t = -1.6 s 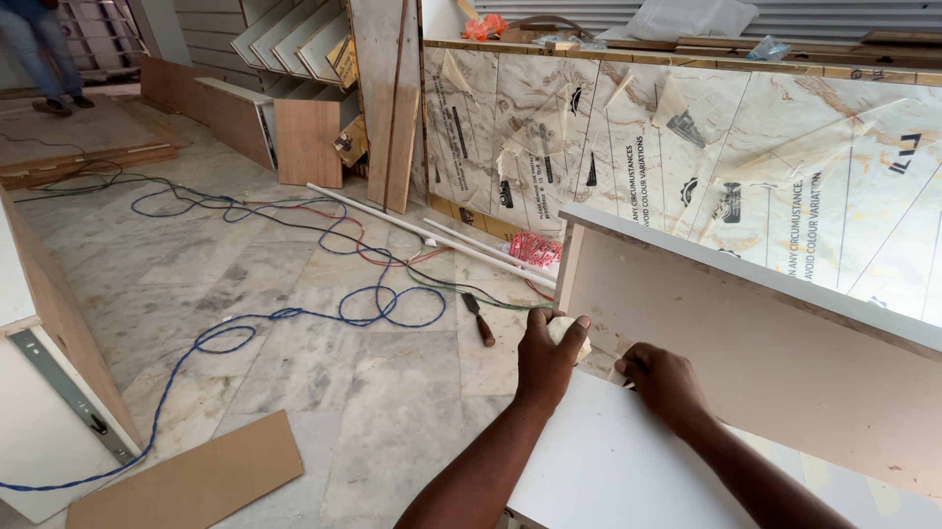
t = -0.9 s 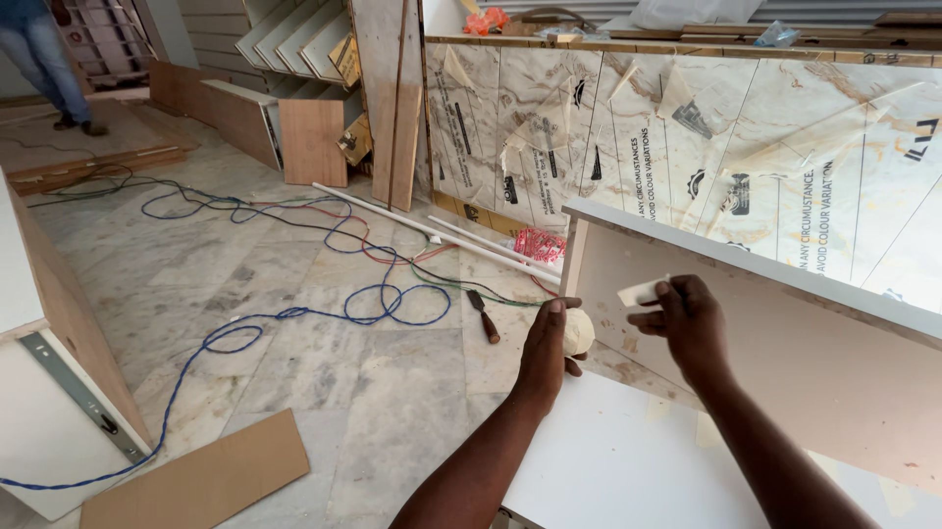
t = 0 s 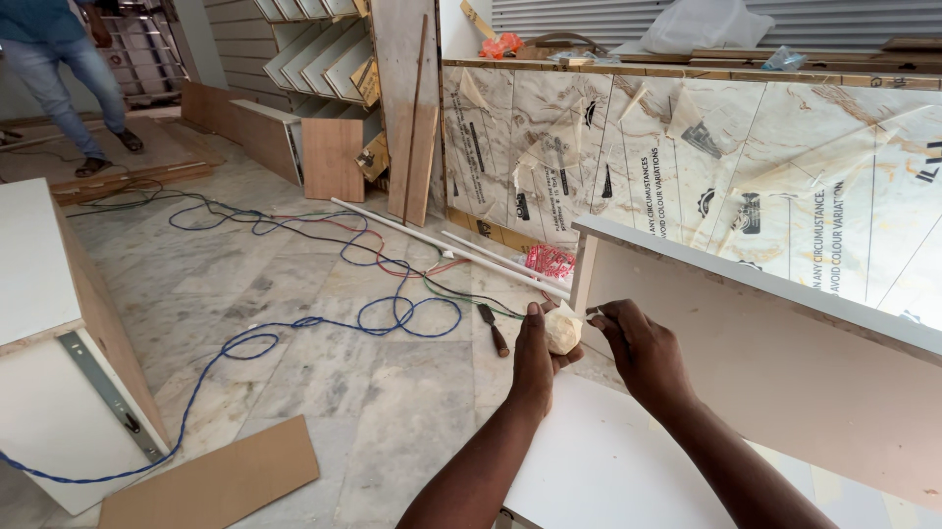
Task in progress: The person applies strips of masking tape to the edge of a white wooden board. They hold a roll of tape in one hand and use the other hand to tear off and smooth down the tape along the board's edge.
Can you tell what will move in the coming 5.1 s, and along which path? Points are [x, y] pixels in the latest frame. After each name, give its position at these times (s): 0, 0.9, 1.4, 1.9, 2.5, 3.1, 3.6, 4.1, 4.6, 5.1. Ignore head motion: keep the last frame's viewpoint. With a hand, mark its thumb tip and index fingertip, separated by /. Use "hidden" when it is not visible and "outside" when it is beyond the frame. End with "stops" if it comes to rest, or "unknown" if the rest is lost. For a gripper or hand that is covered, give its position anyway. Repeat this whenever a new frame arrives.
ball of masking tape: [561, 329] [558, 332] [559, 331] [561, 334] [560, 331] [572, 340] [565, 341] [577, 348] [592, 352] [593, 354]
strip of masking tape: [577, 312] [545, 313] [568, 361] [576, 367] hidden hidden hidden hidden hidden hidden
left hand: [529, 307]/[556, 306] [550, 313]/[545, 309] [544, 304]/[552, 315] [549, 315]/[551, 310] [535, 309]/[554, 313] [534, 307]/[533, 298] [582, 329]/[570, 322] [606, 358]/[581, 340] [616, 371]/[589, 329] [617, 372]/[592, 330]
right hand: [601, 321]/[606, 313] [575, 366]/[578, 354] [571, 374]/[585, 378] [576, 356]/[587, 373] [570, 357]/[592, 376] [567, 366]/[583, 328] [582, 356]/[597, 341] [657, 421]/[657, 421] [666, 423]/[666, 422] [661, 425]/[665, 424]

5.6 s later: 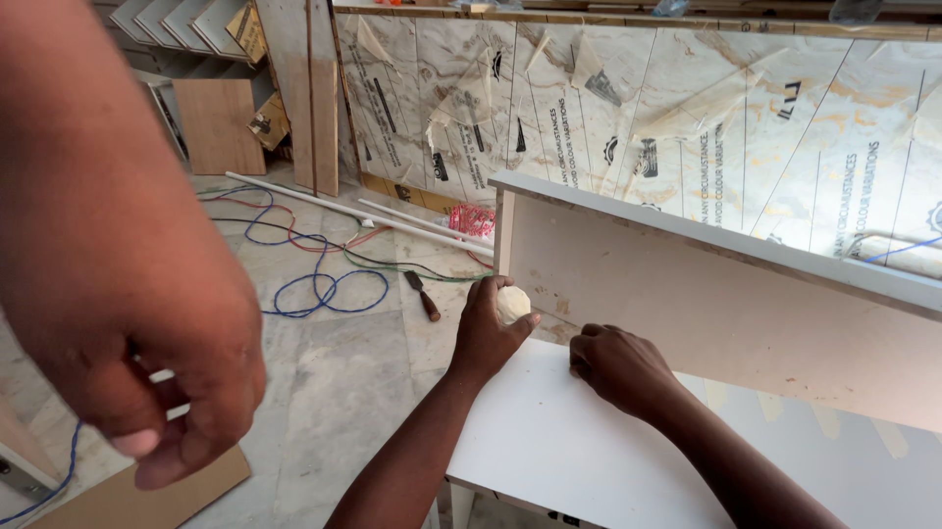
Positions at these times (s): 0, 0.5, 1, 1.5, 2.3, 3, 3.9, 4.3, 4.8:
ball of masking tape: [512, 306] [511, 305] [510, 305] [520, 307] [525, 310] [517, 301] [516, 301] [533, 303] [544, 320]
strip of masking tape: hidden [582, 346] [589, 340] [614, 332] [542, 283] [545, 301] [536, 328] hidden hidden
left hand: [535, 317]/[508, 281] [535, 316]/[507, 284] [535, 314]/[504, 282] [541, 325]/[517, 288] [541, 334]/[511, 247] [540, 316]/[520, 280] [500, 277]/[520, 284] [501, 278]/[543, 295] [531, 289]/[546, 282]
right hand: [578, 364]/[590, 366] [584, 340]/[601, 340] [596, 333]/[604, 331] [618, 304]/[621, 312] [577, 284]/[578, 282] [564, 306]/[567, 298] [543, 321]/[540, 315] [534, 331]/[563, 262] [547, 308]/[543, 284]

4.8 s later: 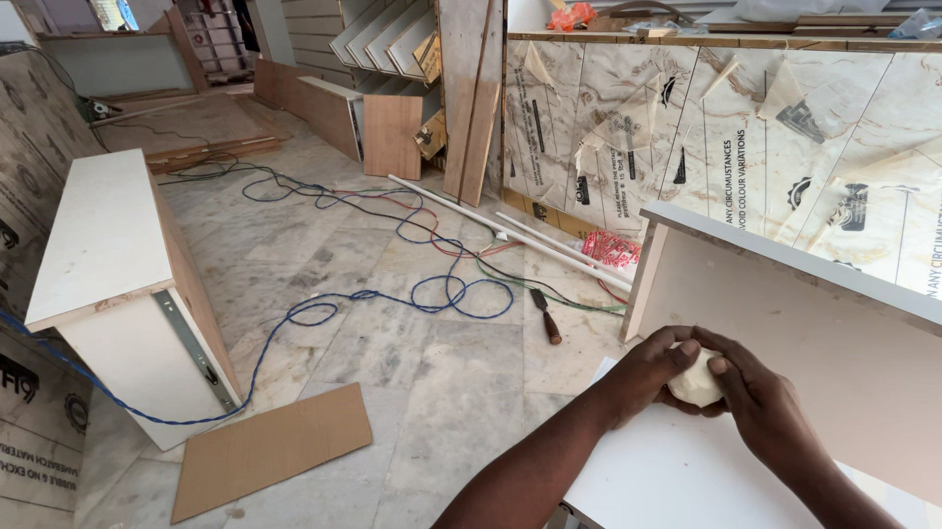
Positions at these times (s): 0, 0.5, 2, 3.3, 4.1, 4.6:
strip of masking tape: hidden hidden hidden hidden [754, 336] [699, 346]
left hand: [691, 339]/[704, 337] [700, 359]/[703, 335] [725, 394]/[696, 349] [722, 401]/[710, 350] [719, 419]/[692, 344] [707, 400]/[649, 309]
right hand: [704, 365]/[699, 337] [689, 379]/[704, 338] [794, 466]/[799, 474] [810, 431]/[812, 437] [805, 334]/[796, 333] [747, 368]/[735, 362]

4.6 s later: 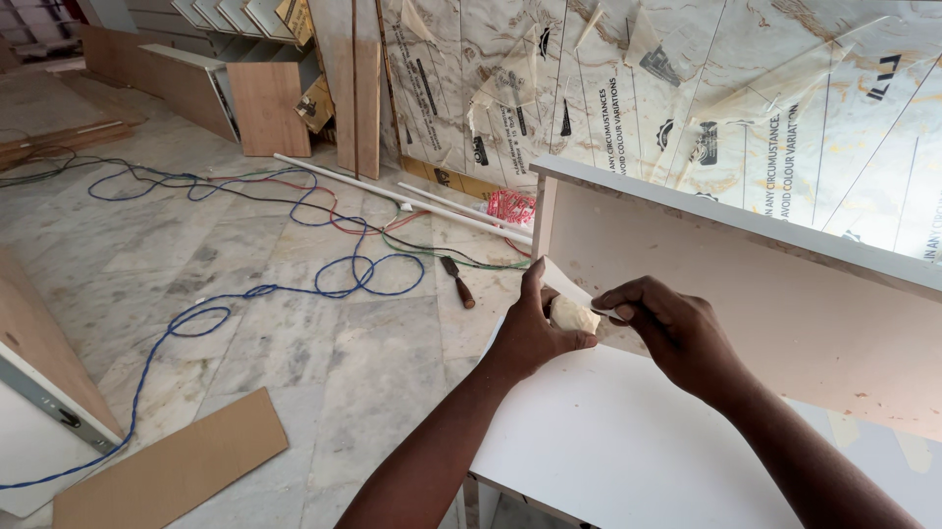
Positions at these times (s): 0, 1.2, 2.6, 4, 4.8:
ball of masking tape: [573, 316] [562, 302] [570, 296] [552, 288] [559, 290]
strip of masking tape: [577, 294] [591, 302] [595, 317] [586, 310] [592, 305]
left hand: [595, 342]/[538, 261] [578, 310]/[561, 280] [583, 317]/[566, 267] [579, 300]/[544, 264] [574, 296]/[556, 267]
right hand: [621, 307]/[611, 303] [629, 311]/[617, 307] [607, 314]/[603, 335] [599, 313]/[609, 326] [606, 304]/[605, 312]

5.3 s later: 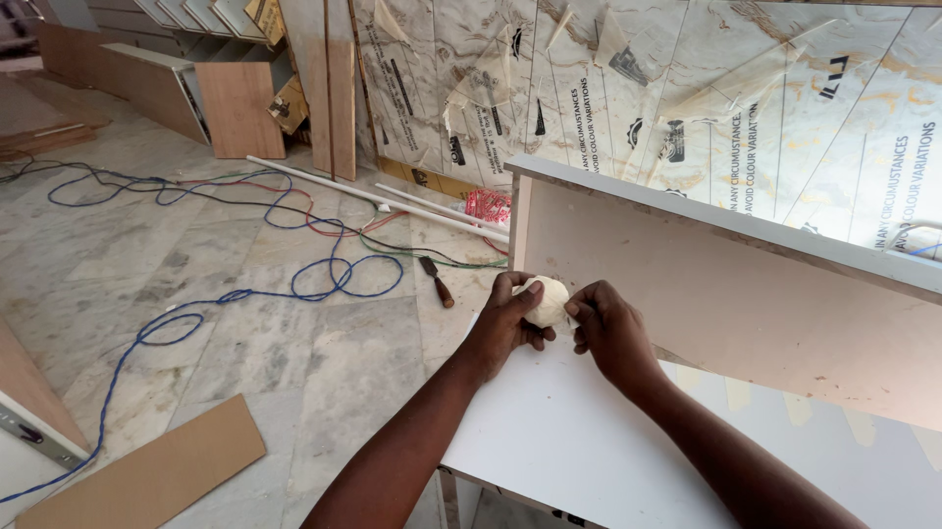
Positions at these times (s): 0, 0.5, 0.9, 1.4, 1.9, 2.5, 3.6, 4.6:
ball of masking tape: [546, 301] [548, 305] [550, 307] [555, 322] [668, 311] [659, 303] stops
left hand: [537, 282]/[540, 283] [534, 282]/[552, 279] [572, 331]/[559, 288] [573, 311]/[566, 314] [690, 295]/[676, 290] [675, 286]/[665, 281] stops
right hand: [572, 304]/[580, 316] [563, 318]/[573, 312] [580, 317]/[583, 316] [689, 363]/[684, 364] [684, 379]/[692, 384] [681, 374]/[692, 381] [678, 376]/[695, 377] [697, 349]/[702, 349]

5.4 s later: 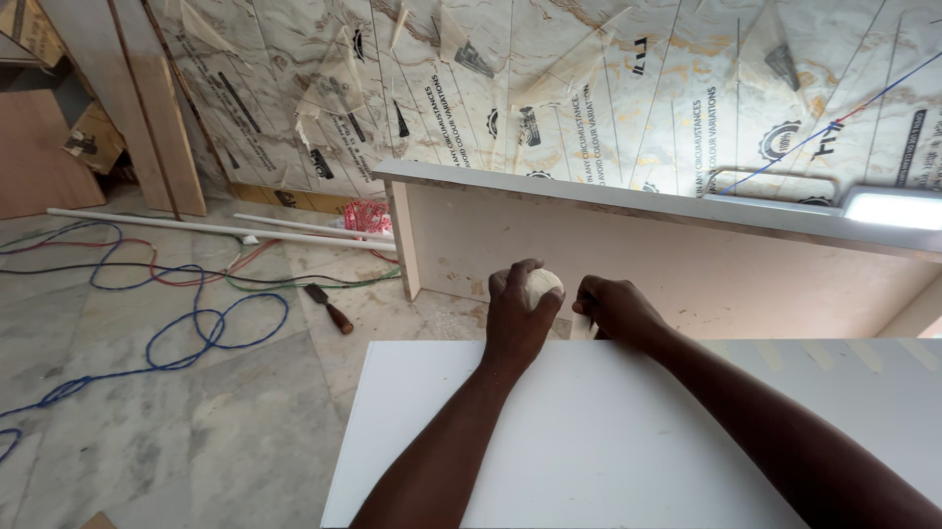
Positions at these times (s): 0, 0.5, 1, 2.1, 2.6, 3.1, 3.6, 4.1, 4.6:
ball of masking tape: [542, 289] [535, 291] [514, 283] [508, 283] [509, 279] [505, 276] [506, 284] [509, 279] [528, 289]
strip of masking tape: [583, 325] [591, 257] [559, 235] [514, 269] [520, 271] [518, 276] [516, 285] hidden hidden
left hand: [558, 291]/[536, 262] [535, 279]/[535, 260] [537, 305]/[510, 254] [518, 310]/[488, 223] [520, 308]/[509, 239] [525, 296]/[501, 255] [523, 303]/[503, 268] [506, 268]/[514, 273] [503, 260]/[531, 292]
right hand: [580, 303]/[588, 310] [618, 245]/[615, 249] [593, 243]/[588, 245] [548, 280]/[549, 279] [549, 279]/[549, 278] [547, 298]/[536, 283] [546, 307]/[533, 292] [535, 313]/[538, 305] [526, 324]/[534, 263]

